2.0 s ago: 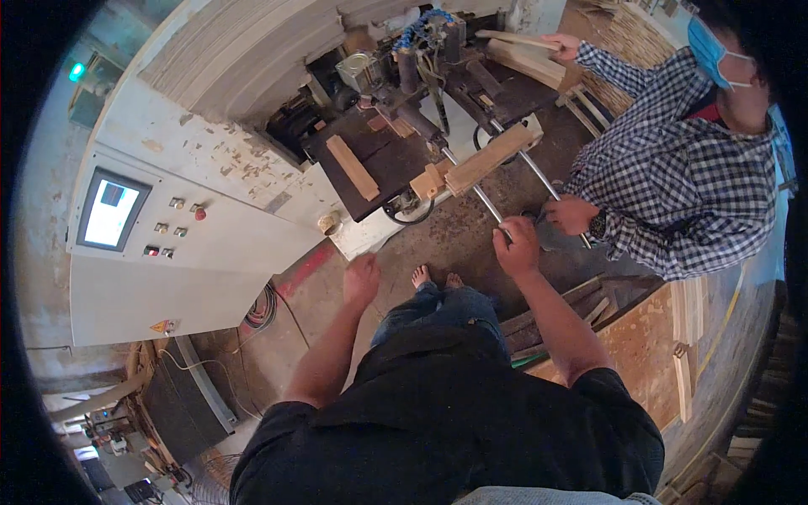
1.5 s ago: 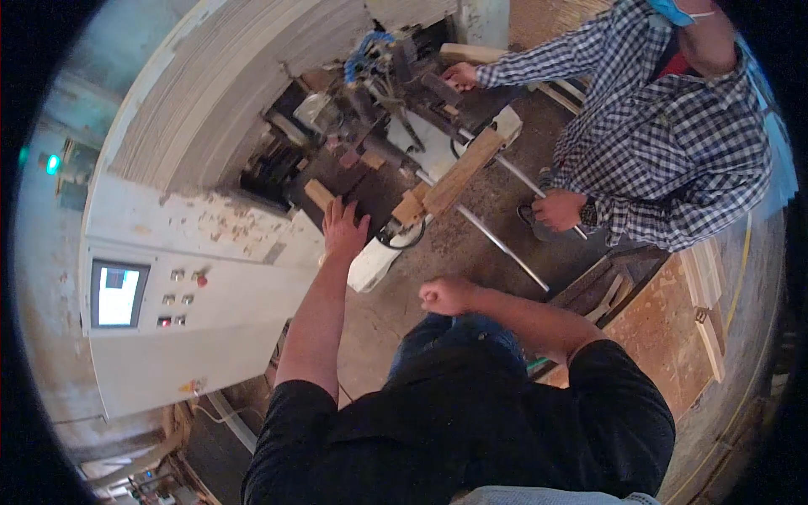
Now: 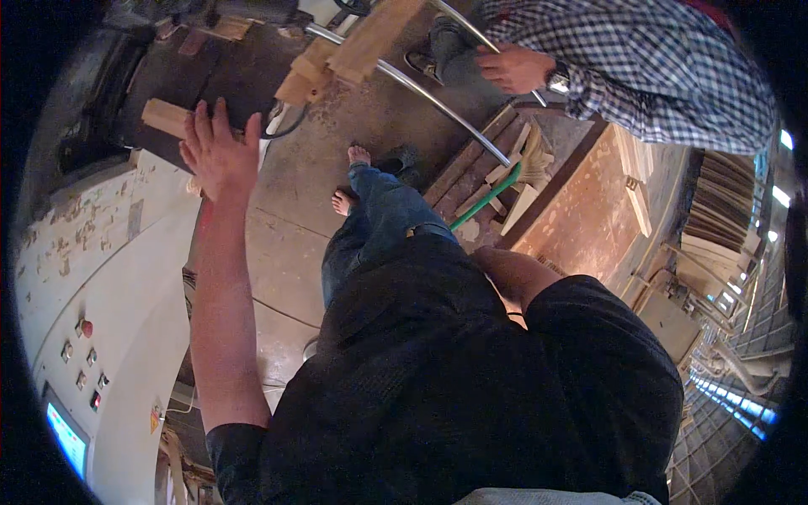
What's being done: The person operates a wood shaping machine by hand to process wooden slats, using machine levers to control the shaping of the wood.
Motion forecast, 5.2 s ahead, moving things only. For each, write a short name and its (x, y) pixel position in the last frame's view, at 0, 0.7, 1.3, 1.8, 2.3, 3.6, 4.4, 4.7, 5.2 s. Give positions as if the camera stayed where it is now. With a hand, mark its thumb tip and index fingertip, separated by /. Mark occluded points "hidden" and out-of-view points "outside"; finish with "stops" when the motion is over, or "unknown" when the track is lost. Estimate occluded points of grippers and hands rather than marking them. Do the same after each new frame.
left hand: (252, 117)/(216, 100) (266, 121)/(231, 101) (257, 122)/(227, 103) (288, 171)/(248, 156) (308, 262)/(305, 259) (295, 276)/(266, 273) (302, 254)/(268, 257) (290, 253)/(277, 257) (287, 245)/(277, 251)
right hand: (482, 52)/(486, 65) (439, 125)/(445, 145) (418, 185)/(430, 186) (408, 86)/(421, 76) (384, 79)/(396, 66) (384, 80)/(397, 69) (389, 87)/(402, 72) (380, 81)/(392, 67) (397, 70)/(384, 76)

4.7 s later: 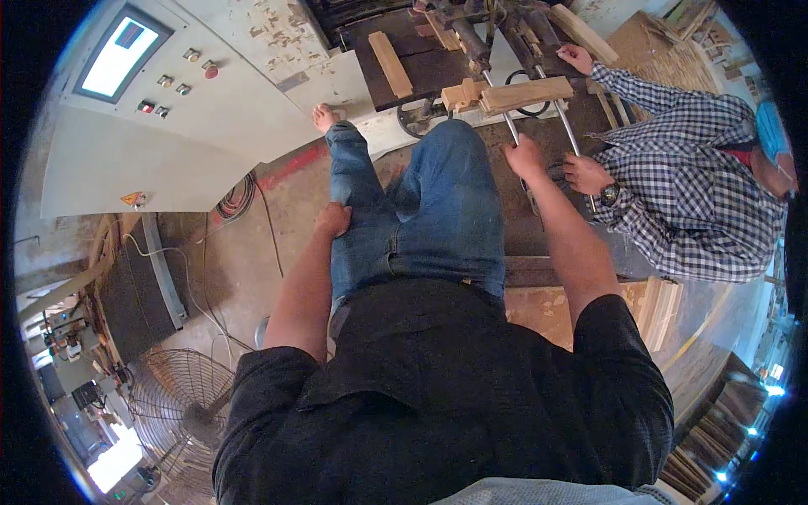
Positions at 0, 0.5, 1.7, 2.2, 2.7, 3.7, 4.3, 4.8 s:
light wooden slat: (443, 32) (443, 32) (443, 32) (436, 25) (434, 43) (510, 41) (433, 56) (430, 52)
left hand: (352, 209)/(339, 206) (366, 187)/(354, 187) (445, 69)/(441, 48) (461, 69)/(454, 46) (444, 54)/(424, 41) (488, 88)/(478, 85) (446, 77)/(436, 79) (445, 75)/(438, 76)
right hand: (505, 146)/(516, 146) (519, 146)/(509, 146) (539, 188)/(536, 191) stops

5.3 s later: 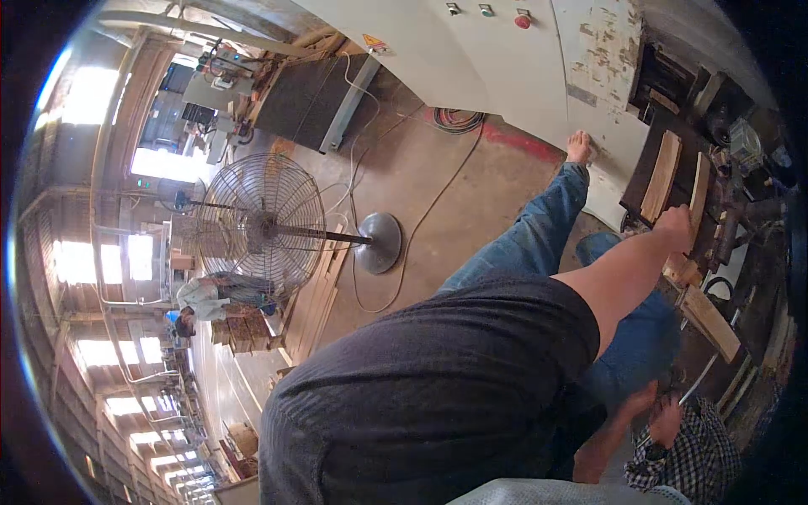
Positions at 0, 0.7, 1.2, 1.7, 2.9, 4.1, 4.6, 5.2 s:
light wooden slat: (698, 198) (698, 198) (701, 197) (689, 187) (701, 181) (700, 192) (707, 155) (711, 199)
left hand: (689, 239)/(682, 220) (690, 219)/(685, 214) (692, 222)/(685, 217) (669, 193)/(666, 191) (684, 212)/(683, 208) (694, 227)/(687, 224) (702, 194)/(696, 183) (709, 201)/(707, 199)
right hand: (673, 397)/(666, 386) (647, 374)/(641, 374) (646, 372)/(639, 374) (638, 354)/(635, 352) (649, 365)/(644, 365) (645, 383)/(642, 379) stops

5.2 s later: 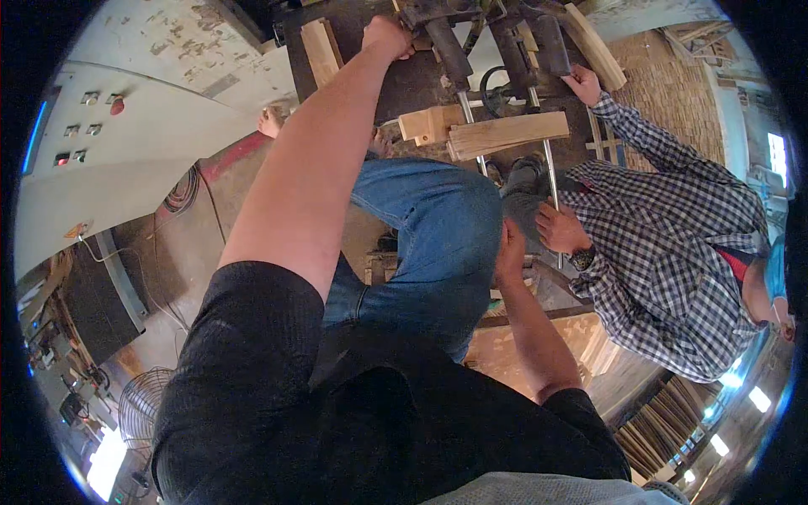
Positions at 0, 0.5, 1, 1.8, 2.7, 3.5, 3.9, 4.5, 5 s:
light wooden slat: (409, 38) (423, 41) (430, 34) (430, 34) (430, 34) (430, 34) (430, 34) (411, 46) (408, 37)
light wooden slat: (323, 57) (323, 57) (323, 57) (307, 68) (250, 81) (316, 74) stops
left hand: (413, 39)/(410, 39) (423, 40)/(407, 36) (461, 100)/(450, 85) (319, 80)/(314, 77) (334, 87)/(323, 91) (339, 103)/(333, 110) (321, 89)/(322, 83) stops
right hand: (501, 223)/(495, 225) (501, 222)/(496, 226) (495, 214)/(494, 219) (495, 208)/(493, 213) (350, 88)/(359, 70) (363, 93)/(368, 85) (375, 68)/(392, 51) (368, 72)/(396, 46) (388, 69)/(397, 58)

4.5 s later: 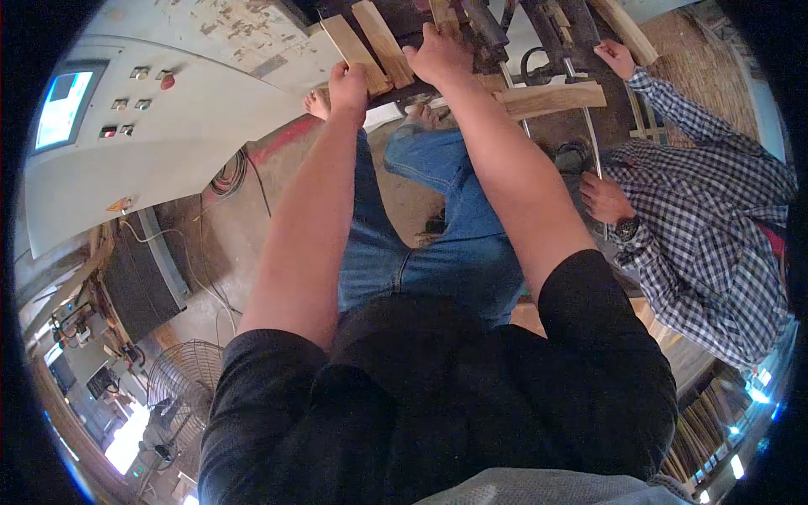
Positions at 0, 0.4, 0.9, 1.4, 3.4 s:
light wooden slat: (446, 21) (442, 14) (404, 38) (402, 21) (386, 7)
light wooden slat: (355, 54) (359, 53) (354, 56) (342, 64) (334, 55)
left hand: (362, 65)/(360, 61) (363, 65)/(361, 63) (364, 71)/(359, 67) (356, 73)/(360, 68) (339, 83)/(341, 70)
right hand: (408, 50)/(432, 26) (427, 47)/(435, 37) (420, 76)/(425, 58) (402, 59)/(402, 47) (381, 55)/(392, 37)

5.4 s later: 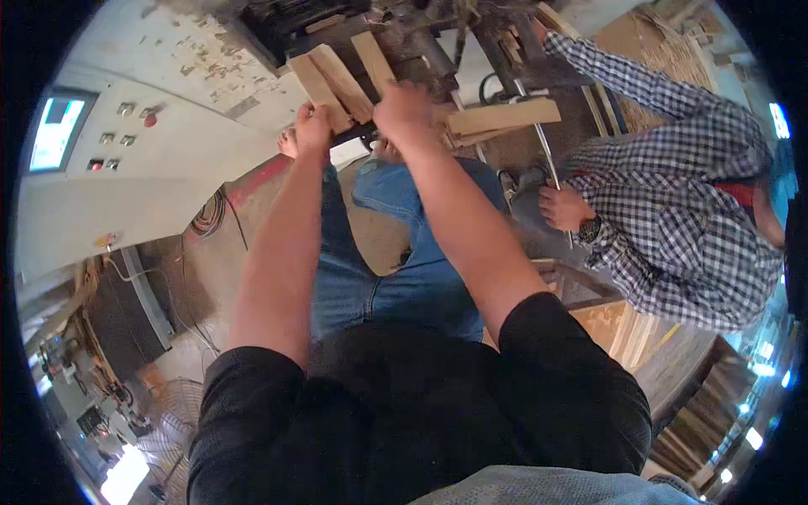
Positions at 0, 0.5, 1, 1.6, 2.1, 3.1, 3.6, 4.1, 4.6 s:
light wooden slat: (377, 69) (398, 49) (505, 112) (496, 110) stops
light wooden slat: (319, 93) (317, 94) (319, 89) (317, 91) (319, 89) (392, 45) stops
light wooden slat: (342, 83) (342, 83) (342, 83) (342, 83) (342, 83) (342, 83) (342, 83) (342, 83) (325, 83)
left hand: (329, 104)/(324, 102) (323, 105)/(319, 100) (322, 105)/(320, 99) (325, 101)/(320, 98) (327, 102)/(325, 100) (395, 51)/(382, 41) (404, 49)/(386, 25) (401, 67)/(391, 51) (341, 87)/(305, 69)
right hand: (386, 99)/(389, 93) (413, 104)/(425, 81) (500, 119)/(533, 115) (473, 119)/(489, 113) (502, 176)/(499, 183) (508, 185)/(504, 192) (505, 185)/(501, 195) (504, 181)/(502, 189) (496, 177)/(495, 182)

